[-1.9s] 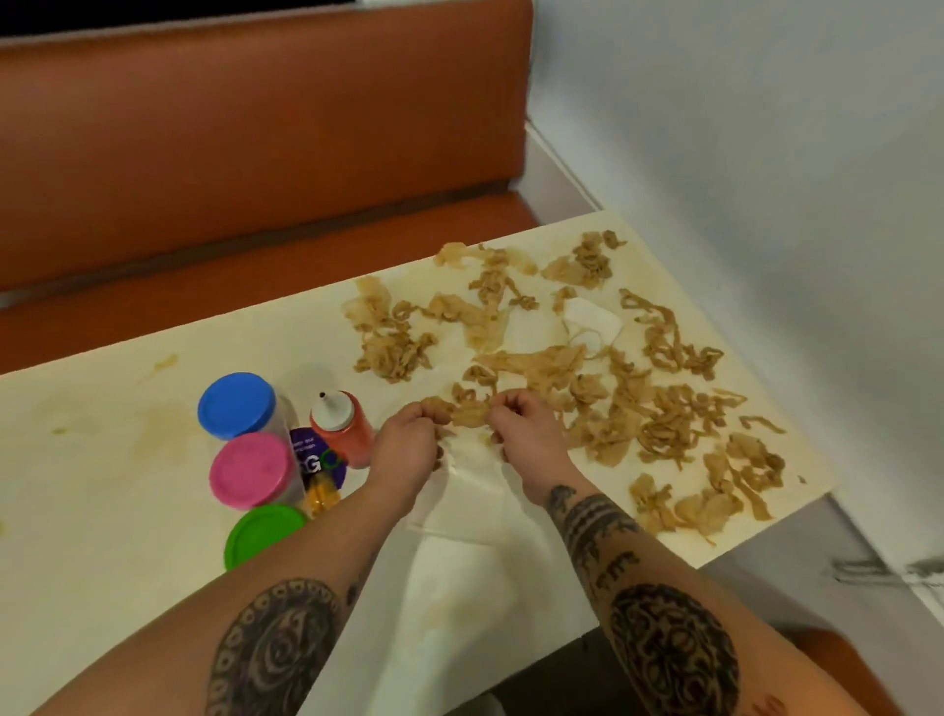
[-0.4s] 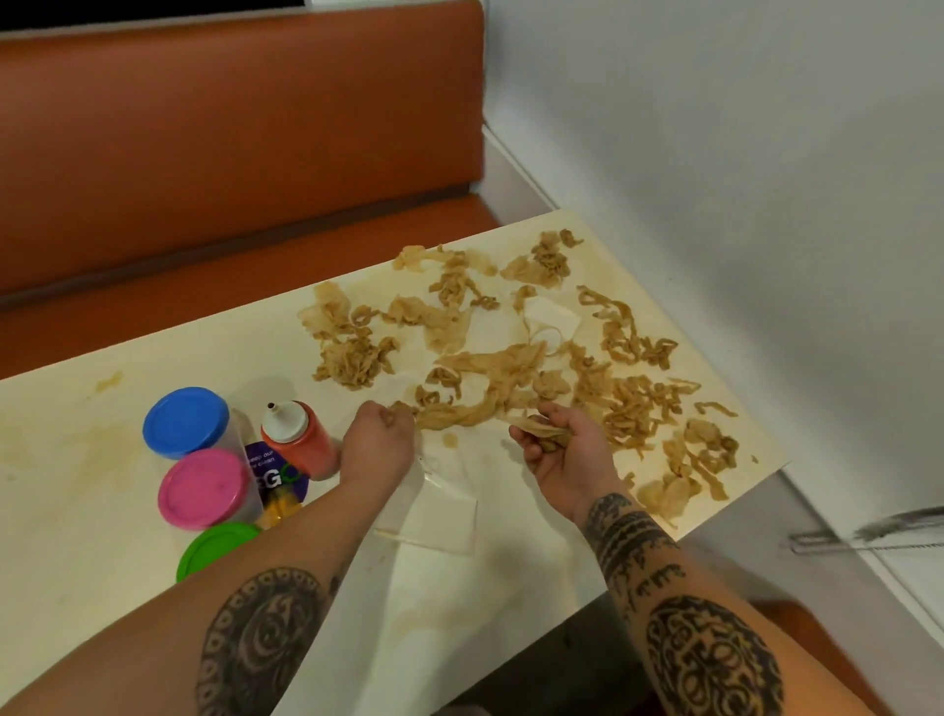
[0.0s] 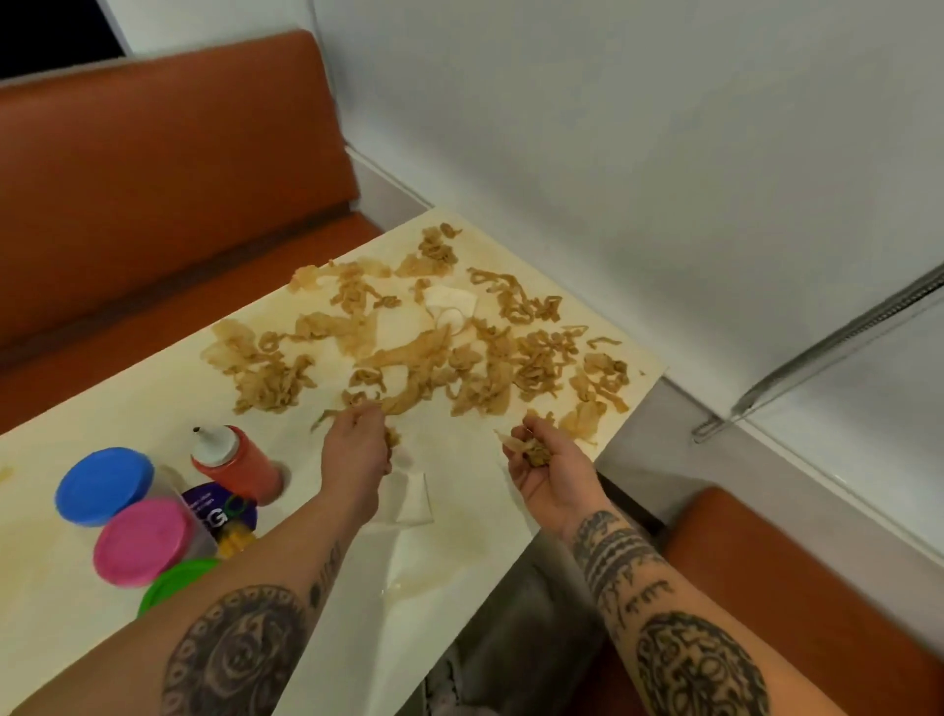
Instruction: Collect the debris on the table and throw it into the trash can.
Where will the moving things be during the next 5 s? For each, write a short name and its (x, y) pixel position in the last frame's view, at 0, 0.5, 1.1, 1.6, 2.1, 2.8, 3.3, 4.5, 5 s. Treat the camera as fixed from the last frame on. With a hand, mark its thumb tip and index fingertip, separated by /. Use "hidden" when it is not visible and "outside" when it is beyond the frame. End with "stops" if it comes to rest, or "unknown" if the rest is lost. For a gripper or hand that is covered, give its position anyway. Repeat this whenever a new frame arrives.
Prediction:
small wad of brown paper scraps: (389, 438) (515, 608) outside outside hidden hidden hidden hidden hidden
crumpled brown paper scrap: (531, 450) (661, 666) outside outside hidden hidden hidden hidden hidden
twisted brown paper scraps: (351, 402) (351, 402) (351, 402) (351, 402) (351, 402) (351, 402) (351, 402) (381, 383) (330, 414)
bunch of brown paper strips: (558, 424) (558, 424) (558, 424) (558, 424) (558, 424) (558, 424) (541, 422) (508, 401) (415, 386)
left hand: (376, 412)/(381, 412) (535, 572)/(535, 579) outside outside (607, 680)/(625, 695) (472, 474)/(485, 470) (414, 416)/(425, 407) (365, 348)/(374, 363) (340, 399)/(321, 409)
right hand: (529, 421)/(520, 422) (672, 640)/(656, 629) outside outside outside (550, 483)/(550, 473) (527, 437)/(526, 444) (512, 363)/(506, 406) (396, 386)/(395, 381)

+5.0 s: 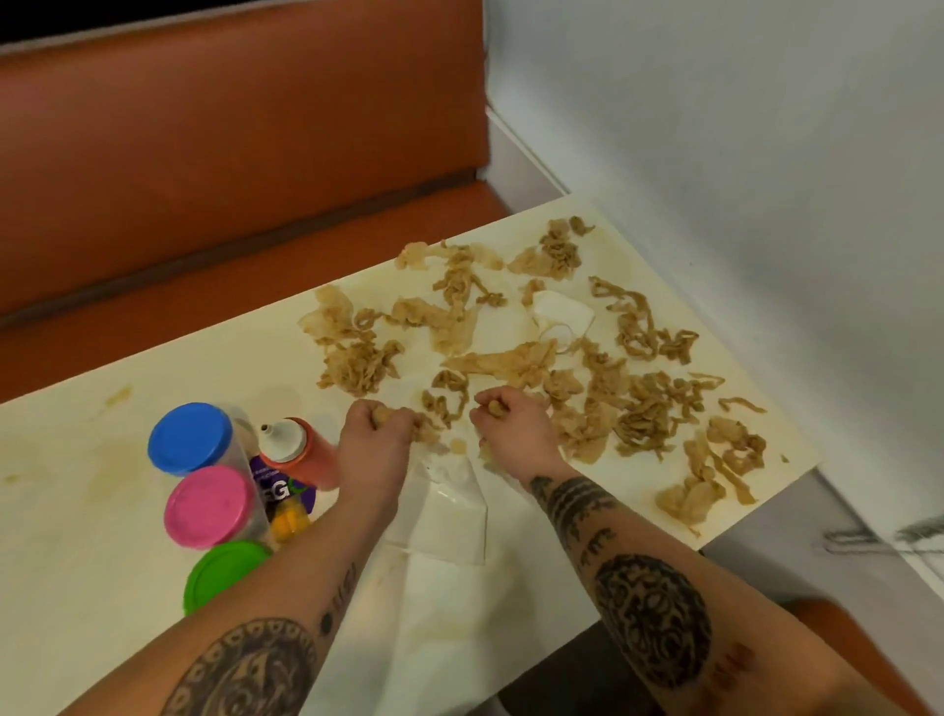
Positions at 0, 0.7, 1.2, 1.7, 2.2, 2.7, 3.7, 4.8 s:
twisted brown paper scraps: (401, 422) (410, 409) (427, 413) (416, 409) (459, 460) outside outside hidden
bunch of brown paper strips: (497, 409) (482, 398) (493, 397) (445, 395) (541, 510) outside outside hidden
left hand: (414, 414)/(392, 422) (400, 418)/(404, 390) (430, 416)/(431, 403) (423, 404)/(424, 402) (467, 459)/(463, 458) outside outside (436, 571)/(453, 568)
right hand: (476, 408)/(477, 401) (467, 392)/(471, 409) (478, 387)/(473, 383) (449, 393)/(459, 397) (540, 469)/(535, 480) outside outside (545, 659)/(536, 652)

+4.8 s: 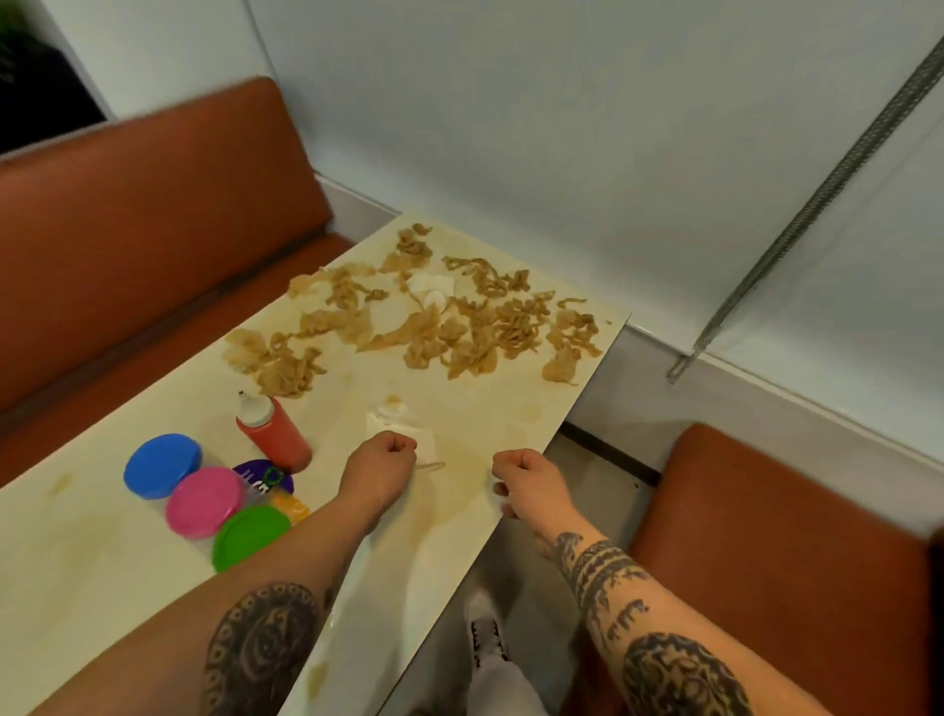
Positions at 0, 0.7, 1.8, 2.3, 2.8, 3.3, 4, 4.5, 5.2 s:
white paper wrapper: (404, 438) (407, 435) (425, 416) (396, 419) (387, 416) (448, 434) (401, 494) (583, 569) outside
clump of brown paper scraps: (472, 354) (472, 354) (506, 354) (487, 348) (505, 327) (505, 377) (536, 459) (743, 618) outside
left hand: (407, 451)/(419, 446) (427, 411)/(384, 397) (453, 348)/(451, 349) (458, 353)/(452, 351) (455, 357)/(450, 363) (476, 353)/(471, 353) (440, 414)/(437, 409) (635, 495)/(630, 503) outside/(768, 679)
right hand: (499, 462)/(494, 466) (477, 373)/(472, 370) (515, 340)/(501, 338) (475, 331)/(488, 338) (514, 315)/(510, 323) (506, 337)/(497, 362) (536, 427)/(521, 432) (737, 572)/(728, 568) outside

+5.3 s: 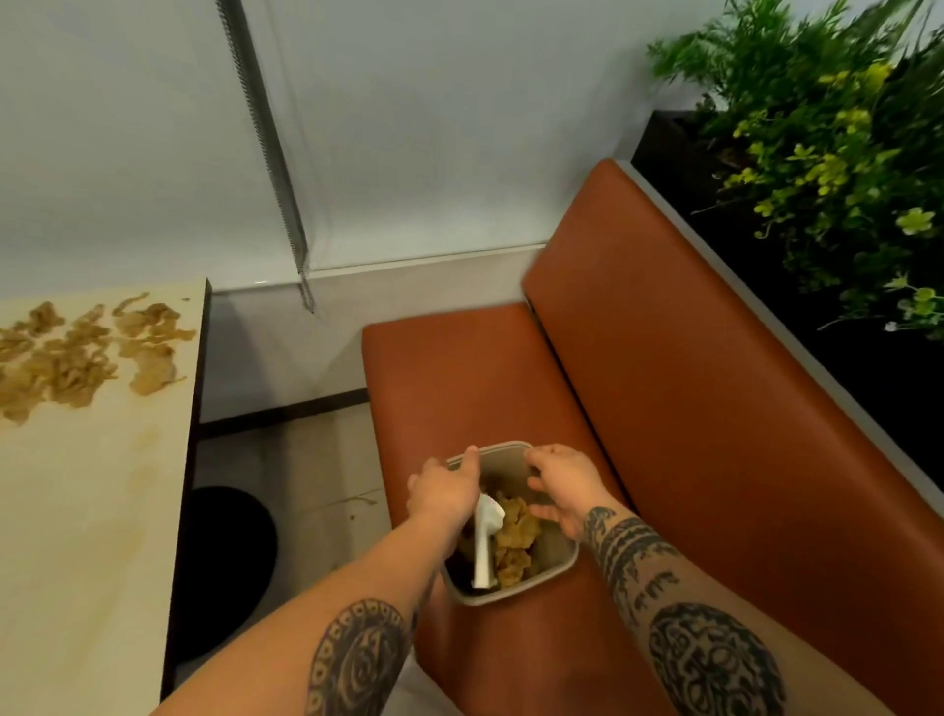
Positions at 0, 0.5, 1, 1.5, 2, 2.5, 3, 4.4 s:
wad of brown paper scraps: (152, 371) (152, 371) (152, 371) (154, 375) (54, 429) (53, 443) (84, 422) hidden
left hand: (470, 443)/(442, 465) (325, 471)/(334, 476) (23, 545)/(47, 547) outside/(11, 469) outside/(11, 420) (15, 422)/(28, 413) (54, 397)/(61, 396) (165, 369)/(172, 380)
right hand: (526, 455)/(522, 457) (417, 463)/(416, 466) (185, 453)/(179, 456) (135, 372)/(148, 359) (43, 412)/(41, 410) (96, 359)/(93, 357) (122, 351)/(139, 354) (147, 298)/(161, 298)

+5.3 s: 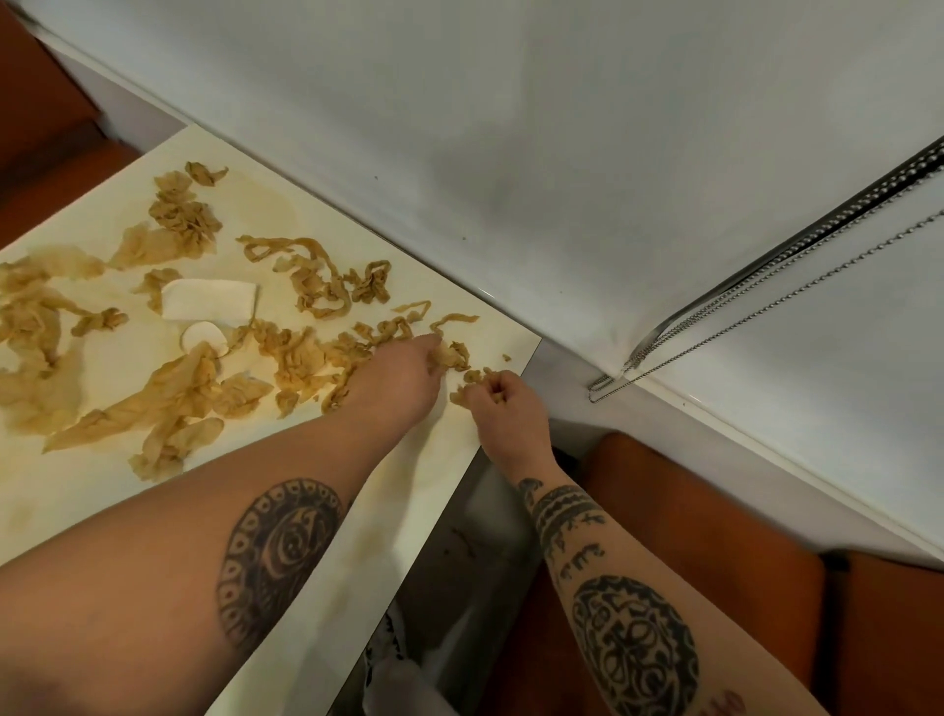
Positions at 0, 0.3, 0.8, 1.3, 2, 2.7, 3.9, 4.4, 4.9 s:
wad of brown paper scraps: (443, 356) (402, 396) (308, 490) outside outside outside hidden hidden hidden
small bunch of brown paper scraps: (478, 387) (487, 395) (434, 468) outside outside outside hidden hidden hidden
left hand: (438, 361)/(439, 338) (434, 365)/(426, 374) (304, 466)/(304, 474) outside outside outside outside outside outside/(7, 506)
right hand: (473, 387)/(480, 403) (490, 383)/(504, 388) (424, 443)/(417, 446) outside outside outside outside (34, 521)/(11, 520) outside

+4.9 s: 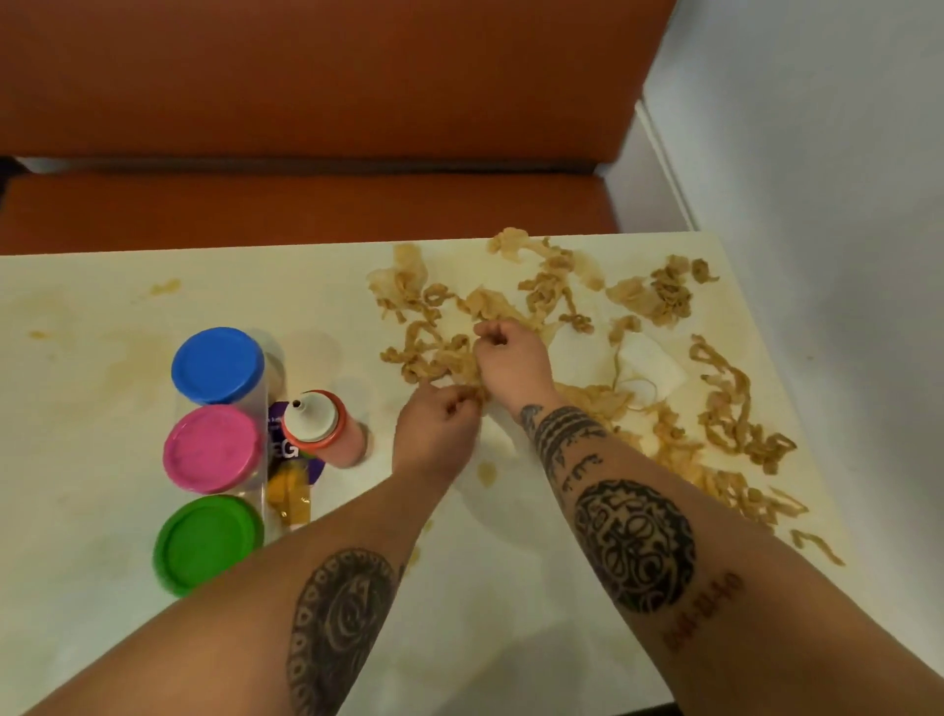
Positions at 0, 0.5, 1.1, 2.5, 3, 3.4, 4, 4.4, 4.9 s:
handful of brown paper scraps: (460, 387) (441, 436) (450, 466) (423, 366) (458, 412) (499, 467) outside outside outside
tangle of brown paper scraps: (428, 357) (434, 360) (529, 360) (531, 351) (582, 448) (620, 563) outside outside outside
left hand: (470, 395)/(484, 400) (409, 424)/(424, 439) (434, 413)/(434, 414) (430, 380)/(401, 358) (444, 381)/(458, 397) (485, 428)/(500, 448) outside outside outside
right hand: (485, 340)/(473, 328) (435, 369)/(434, 357) (536, 324)/(540, 325) (550, 326)/(536, 324) (601, 414)/(593, 402) (655, 508)/(647, 499) outside outside outside

